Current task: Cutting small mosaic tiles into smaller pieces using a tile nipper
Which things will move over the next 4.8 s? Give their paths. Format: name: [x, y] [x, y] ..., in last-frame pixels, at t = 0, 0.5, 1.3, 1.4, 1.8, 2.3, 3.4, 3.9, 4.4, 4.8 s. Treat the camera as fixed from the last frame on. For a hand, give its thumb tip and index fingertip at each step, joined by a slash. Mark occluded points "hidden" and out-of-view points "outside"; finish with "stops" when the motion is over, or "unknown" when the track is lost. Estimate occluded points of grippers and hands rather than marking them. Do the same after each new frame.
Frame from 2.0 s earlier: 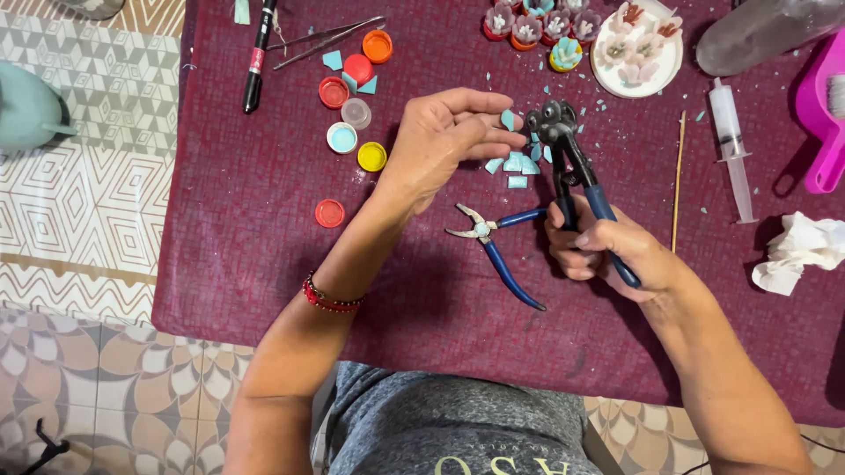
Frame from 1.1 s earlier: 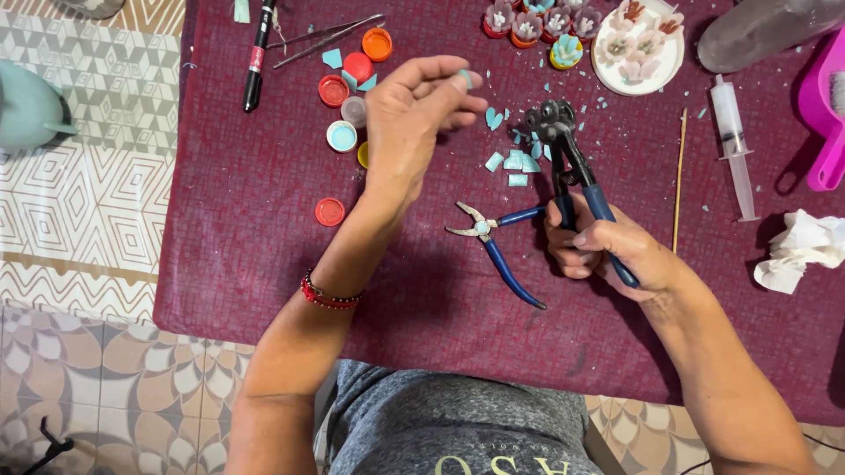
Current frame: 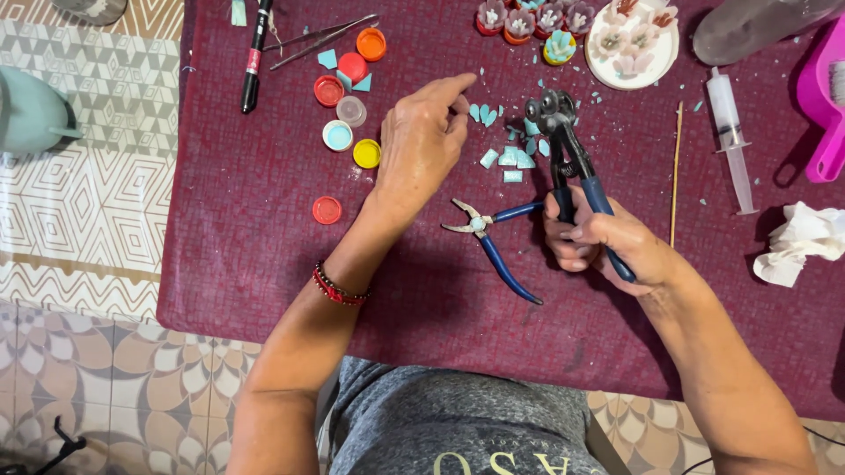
wheeled tile nipper with blue handles: [572, 166] [610, 148] [625, 138] [623, 138] [667, 119] [626, 143] [580, 170] [562, 177] [565, 175] [568, 169]
light blue mosaic tile piece: [531, 127] [531, 127] [531, 127] [531, 127] [531, 127] hidden [515, 113] [515, 125] [516, 122] [525, 121]
left hand: [454, 115]/[473, 77] [476, 112]/[494, 88] [475, 146]/[508, 124] [492, 150]/[505, 137] [489, 136]/[505, 121] [503, 127]/[533, 116] [519, 118]/[514, 106] [518, 131]/[516, 115] stops
right hand: [575, 239]/[555, 213] [609, 234]/[588, 203] [612, 230]/[592, 193] [611, 230]/[592, 195] [627, 203]/[610, 173] [609, 226]/[575, 202] [574, 239]/[553, 219] [558, 243]/[537, 223] [565, 247]/[537, 220] [565, 242]/[538, 217]

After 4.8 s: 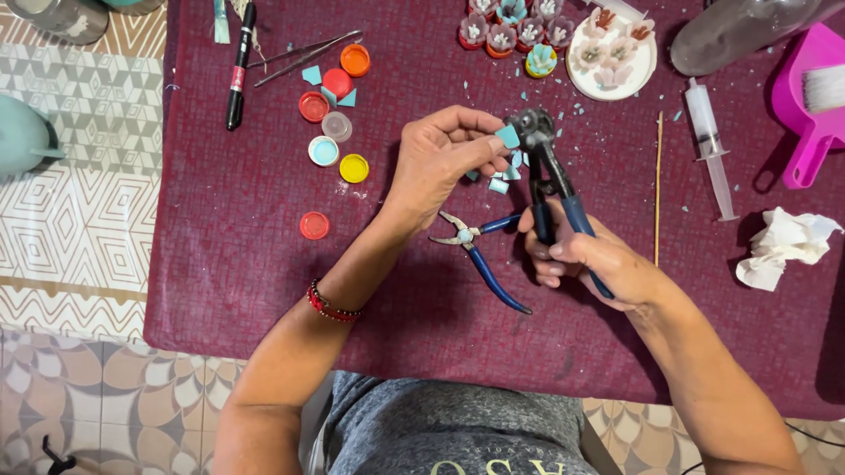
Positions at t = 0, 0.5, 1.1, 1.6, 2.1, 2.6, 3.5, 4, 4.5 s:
wheeled tile nipper with blue handles: [551, 182] [563, 177] [546, 192] [541, 198] [537, 199] [530, 207] [546, 192] [547, 192] [539, 200]
light blue mosaic tile piece: [507, 136] [491, 122] [500, 135] [494, 139] [490, 141] [483, 151] [489, 138] [492, 130] [495, 147]
left hand: [501, 145]/[501, 126] [487, 126]/[485, 117] [499, 150]/[499, 123] [494, 152]/[493, 132] [492, 153]/[490, 135] [484, 162]/[484, 147] [483, 149]/[492, 125] [488, 134]/[494, 122] [493, 149]/[494, 137]
right hand: [550, 255]/[523, 229] [557, 252]/[532, 221] [543, 265]/[516, 236] [543, 273]/[529, 253] [542, 267]/[529, 251] [538, 275]/[520, 255] [550, 265]/[523, 239] [550, 266]/[524, 237] [548, 275]/[523, 251]

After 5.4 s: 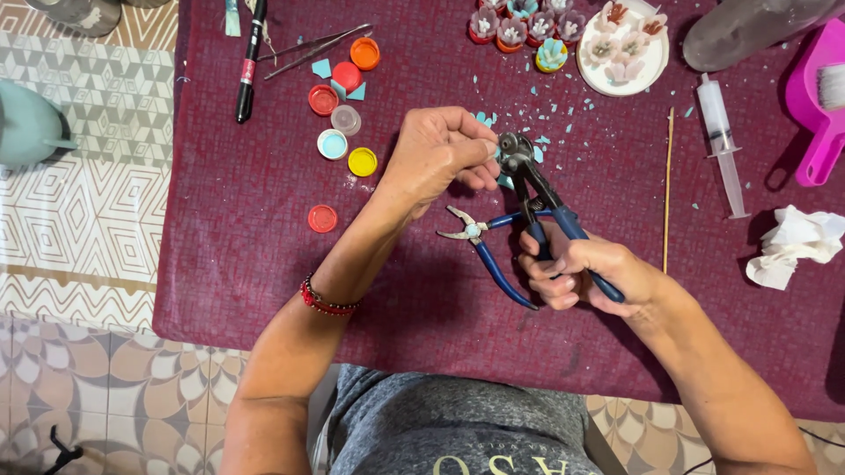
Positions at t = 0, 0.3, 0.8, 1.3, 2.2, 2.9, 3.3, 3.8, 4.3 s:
wheeled tile nipper with blue handles: [539, 202] [543, 196] [544, 196] [542, 198] [553, 186] [556, 185] [548, 194] [546, 195] [541, 195]
light blue mosaic tile piece: [496, 152] [503, 142] [501, 139] [503, 139] [500, 128] [502, 128] [506, 140] stops
left hand: [494, 150]/[499, 142] [500, 142]/[502, 133] [498, 141]/[498, 131] [501, 141]/[500, 135] [499, 132]/[504, 109] [500, 128]/[504, 117] [506, 141]/[504, 132] stops
right hand: [557, 273]/[529, 248] [557, 264]/[531, 241] [554, 271]/[521, 243] [546, 273]/[518, 245] [552, 261]/[530, 235] [557, 263]/[533, 232] [550, 271]/[521, 239] [546, 269]/[524, 242] [536, 264]/[522, 244]

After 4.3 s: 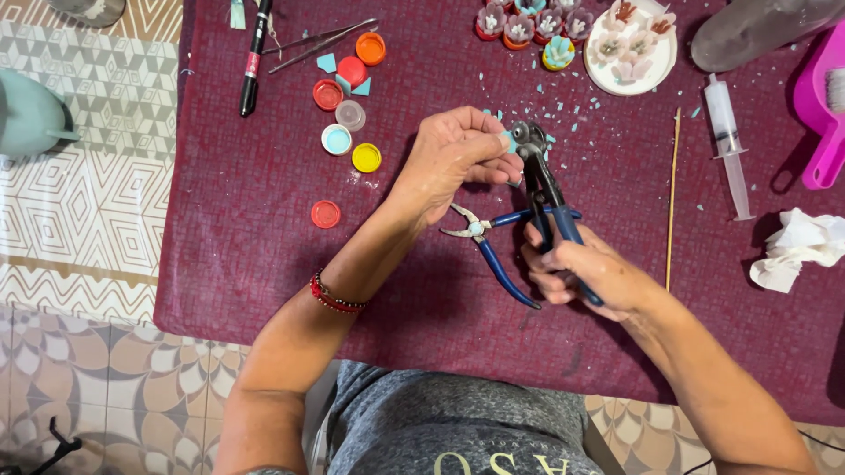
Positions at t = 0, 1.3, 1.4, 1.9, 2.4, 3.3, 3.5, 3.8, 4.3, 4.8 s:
wheeled tile nipper with blue handles: [545, 194] [544, 200] [544, 198] [545, 199] [545, 200] [544, 196] [551, 192] [565, 183] [561, 183] [568, 180]
light blue mosaic tile piece: [508, 141] [507, 142] [509, 142] [507, 138] [506, 138] [505, 136] [502, 132] [500, 125] [496, 118] [508, 122]
left hand: [509, 141]/[507, 135] [506, 144]/[505, 138] [506, 145]/[505, 139] [505, 139]/[503, 134] [506, 138]/[502, 135] [504, 139]/[503, 132] [503, 134]/[499, 126] [496, 121]/[491, 122] [495, 124]/[499, 108] [503, 126]/[511, 109]
right hand: [539, 263]/[525, 243] [541, 274]/[529, 254] [537, 269]/[528, 251] [542, 278]/[538, 259] [539, 274]/[548, 262] [536, 263]/[536, 252] [550, 264]/[534, 242] [568, 261]/[548, 233] stops

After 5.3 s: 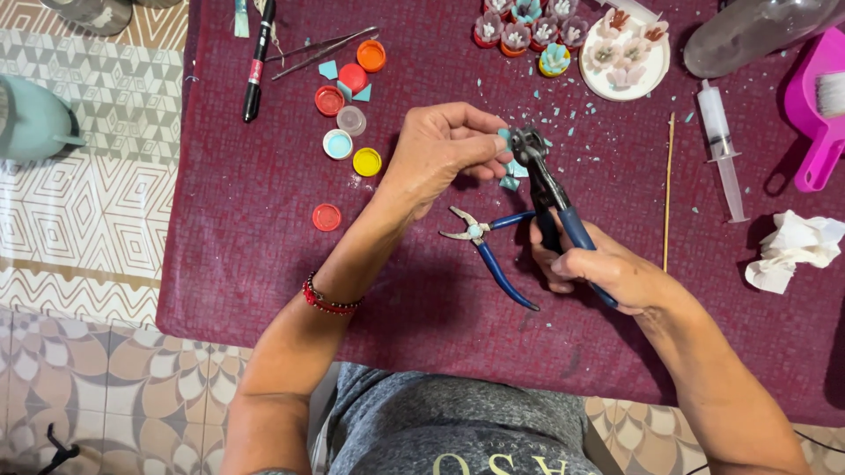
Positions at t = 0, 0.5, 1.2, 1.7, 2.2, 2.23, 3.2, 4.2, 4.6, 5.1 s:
wheeled tile nipper with blue handles: [549, 198] [544, 200] [541, 203] [540, 202] [541, 202] [541, 202] [539, 202] [540, 203] [544, 199] [565, 180]
light blue mosaic tile piece: [503, 136] [501, 141] [497, 145] [497, 145] [499, 148] [499, 148] [499, 150] [502, 153] [504, 145] [500, 124]
right hand: [552, 274]/[531, 249] [542, 270]/[555, 263] [542, 275]/[550, 261] [539, 270]/[535, 255] [545, 270]/[530, 254] [544, 270]/[529, 253] [539, 269]/[526, 252] [541, 277]/[525, 254] [545, 267]/[527, 245] [561, 257]/[537, 227]

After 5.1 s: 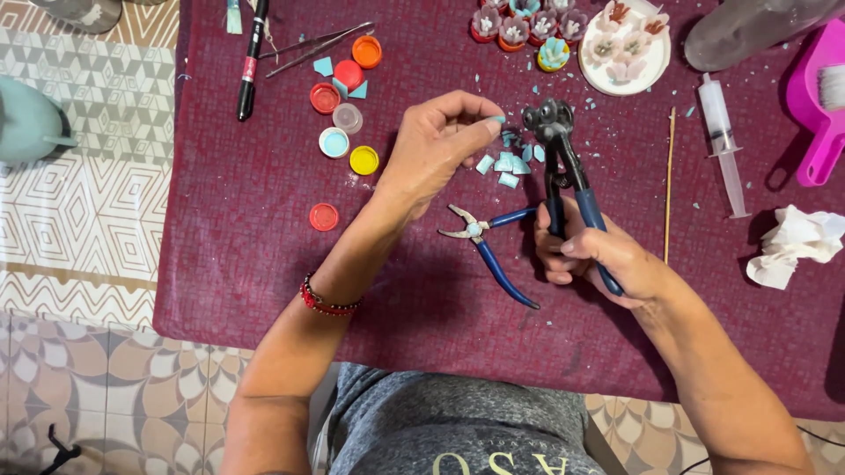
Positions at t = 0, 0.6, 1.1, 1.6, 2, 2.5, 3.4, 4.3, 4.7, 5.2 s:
wheeled tile nipper with blue handles: [565, 177] [550, 192] [547, 195] [545, 196] [545, 197] [547, 192] [555, 183] [558, 183] [553, 187] [548, 191]
light blue mosaic tile piece: [499, 120] [506, 135] [505, 139] [502, 140] [501, 140] [503, 140] [496, 117] [502, 123] [505, 129] [507, 132]
right hand: [562, 255]/[537, 224] [553, 268]/[522, 235] [556, 272]/[524, 241] [560, 279]/[542, 256] [554, 271]/[559, 256] [563, 268]/[530, 241] [565, 259]/[540, 220] [557, 262]/[529, 229] [557, 266]/[527, 235] [553, 269]/[526, 240]

